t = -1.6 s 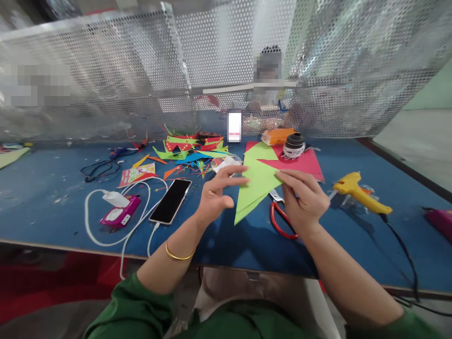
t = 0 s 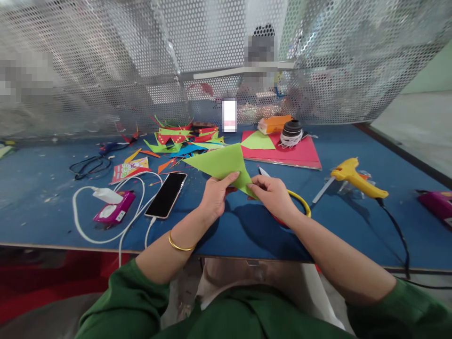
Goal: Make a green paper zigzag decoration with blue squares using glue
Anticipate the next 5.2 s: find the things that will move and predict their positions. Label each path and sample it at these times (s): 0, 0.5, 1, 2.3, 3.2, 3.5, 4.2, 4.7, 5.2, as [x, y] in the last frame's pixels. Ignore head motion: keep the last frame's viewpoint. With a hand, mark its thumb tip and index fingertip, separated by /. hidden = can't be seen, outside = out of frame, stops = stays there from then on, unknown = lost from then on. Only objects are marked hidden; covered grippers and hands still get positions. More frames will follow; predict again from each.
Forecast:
large green paper triangle: [223, 165] [219, 164] [207, 161] [217, 166] [223, 167] [201, 159] [196, 159] [195, 158] [199, 158]
scissors with red and yellow handles: [282, 195] [282, 195] [277, 195] [258, 173] [260, 176] [268, 174] [258, 187] stops
left hand: [241, 171]/[235, 170] [246, 178]/[240, 177] [233, 171]/[230, 171] [243, 176]/[239, 176] [250, 180]/[246, 179] [231, 169]/[228, 169] stops
right hand: [247, 186]/[248, 191] [252, 181]/[251, 185] [290, 208]/[286, 202] [247, 182]/[257, 169] [247, 182]/[253, 171] [257, 184]/[259, 171] [250, 195]/[250, 184] [249, 195]/[250, 186] [248, 196]/[248, 193]

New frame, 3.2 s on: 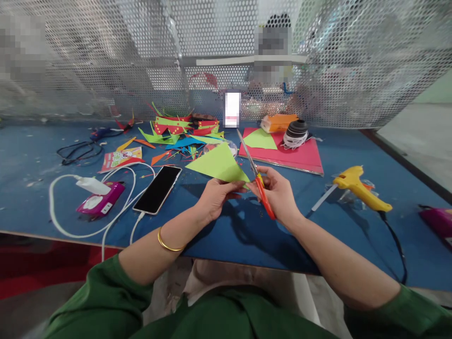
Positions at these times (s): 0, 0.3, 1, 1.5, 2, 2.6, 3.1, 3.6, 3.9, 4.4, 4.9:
large green paper triangle: [220, 165] [196, 155] [190, 155] [190, 153] [194, 154] [202, 155] [202, 154] [208, 157] [208, 157] [209, 158] [212, 159]
scissors with red and yellow handles: [259, 180] [268, 178] [257, 191] [256, 190] [255, 193] [255, 193] [255, 194] [255, 193] [254, 195] [254, 195] [258, 189]
left hand: [248, 182]/[244, 180] [228, 168]/[225, 168] [226, 167]/[224, 165] [227, 166]/[223, 165] [226, 165]/[223, 165] [233, 169]/[229, 168] [233, 170]/[229, 170] [239, 174]/[234, 175] [239, 174]/[234, 174] [239, 176]/[236, 175] [241, 177]/[237, 177]
right hand: [244, 184]/[252, 172] [254, 187]/[258, 173] [246, 198]/[247, 186] [245, 197]/[247, 187] [244, 199]/[244, 194] [245, 197]/[247, 187] [243, 197]/[244, 195] [242, 196]/[244, 190] [240, 197]/[243, 195] [241, 198]/[244, 192] [246, 188]/[250, 189]

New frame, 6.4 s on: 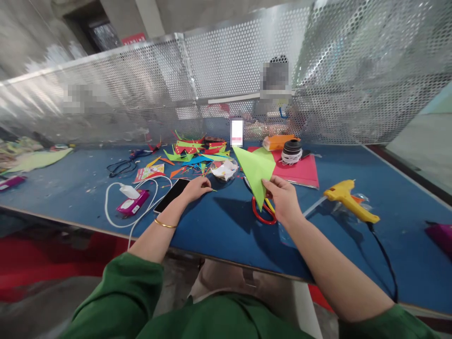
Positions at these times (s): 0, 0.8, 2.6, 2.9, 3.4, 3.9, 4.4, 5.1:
large green paper triangle: [256, 170] [253, 172] [252, 176] [248, 177] [248, 179] [249, 177] [241, 191] [230, 218]
left hand: [212, 190]/[209, 189] [210, 187]/[211, 187] [207, 170]/[211, 168] [216, 208]/[218, 198] [211, 179]/[213, 174] [209, 161]/[211, 161] [224, 201]/[222, 179] [222, 212]/[229, 213]
right hand: [260, 179]/[262, 181] [256, 180]/[258, 183] [255, 180]/[257, 183] [253, 183]/[254, 186] [252, 184]/[254, 187] [253, 182]/[255, 186] [246, 189]/[250, 191] [254, 225]/[256, 216]

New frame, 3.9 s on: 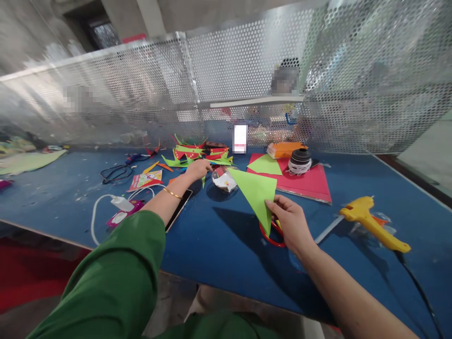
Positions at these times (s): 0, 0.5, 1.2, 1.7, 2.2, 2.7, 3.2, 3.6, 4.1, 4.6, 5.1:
large green paper triangle: [258, 192] [250, 211] [236, 241] [233, 241] [228, 242] [213, 246] [216, 246] [226, 248] [237, 239] [239, 236] [250, 245]
scissors with red and yellow handles: [273, 229] [273, 229] [273, 229] [273, 229] [273, 229] [268, 213] [272, 202] [282, 194] stops
left hand: [211, 169]/[213, 169] [229, 220]/[226, 194] [227, 233]/[235, 233] [224, 242]/[229, 238] [221, 241]/[227, 239] [204, 245]/[210, 236] [207, 246]/[215, 239] [216, 246]/[224, 242] [222, 239]/[223, 222] [228, 250]/[246, 245] [239, 267]/[252, 261]
right hand: [263, 200]/[264, 202] [256, 211]/[260, 209] [266, 254]/[267, 239] [279, 238]/[279, 232] [284, 247]/[281, 222] [278, 227]/[282, 217] [279, 213]/[282, 204] [264, 212]/[268, 201] [260, 248]/[248, 233] [263, 242]/[252, 228] [271, 262]/[265, 247]

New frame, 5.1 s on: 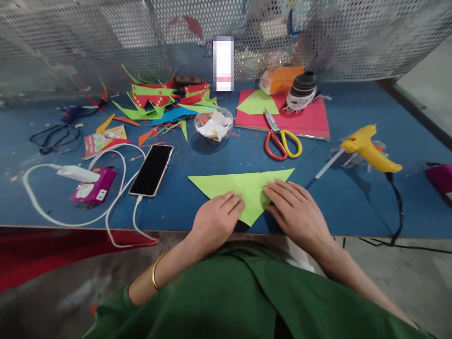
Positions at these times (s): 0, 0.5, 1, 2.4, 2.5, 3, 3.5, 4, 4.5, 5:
left hand: [237, 213]/[249, 205] [235, 216]/[245, 211] [234, 206]/[234, 208] [229, 200]/[222, 207] [229, 200]/[222, 208] [232, 204]/[241, 195] [241, 226]/[249, 204] [232, 227]/[234, 203] [242, 234]/[231, 205] [216, 232]/[218, 217]
right hand: [268, 203]/[261, 192] [260, 213]/[251, 207] [261, 203]/[259, 205] [257, 200]/[262, 195] [257, 199]/[262, 195] [258, 199]/[261, 194] [257, 215]/[252, 200] [261, 236]/[263, 205] [235, 238]/[237, 205] [265, 215]/[259, 205]

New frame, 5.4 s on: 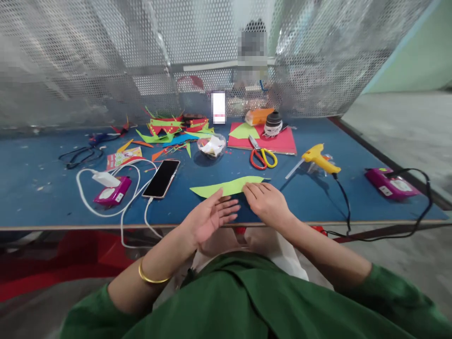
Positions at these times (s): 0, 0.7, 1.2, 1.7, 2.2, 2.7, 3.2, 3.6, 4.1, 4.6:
large green paper triangle: [230, 186] [214, 132] [213, 133] [228, 134] [229, 135] [230, 133] [226, 135] [224, 137] [198, 128] [210, 132]
scissors with red and yellow handles: [261, 153] [253, 151] [262, 143] [261, 143] [263, 143] [265, 142] [263, 143] [261, 144] [268, 136] [259, 145]
left hand: [226, 190]/[233, 197] [219, 136]/[216, 136] [215, 139]/[215, 139] [230, 143]/[228, 144] [227, 142]/[223, 146] [225, 142]/[222, 146] [234, 145]/[231, 145] [231, 145]/[228, 146] [208, 135]/[207, 137] [217, 140]/[215, 143]
right hand: [250, 193]/[242, 189] [249, 152]/[256, 148] [247, 134]/[255, 141] [242, 140]/[252, 145] [245, 139]/[257, 145] [247, 139]/[259, 144] [244, 140]/[254, 146] [242, 142]/[253, 148] [258, 128]/[261, 131] [244, 150]/[254, 141]

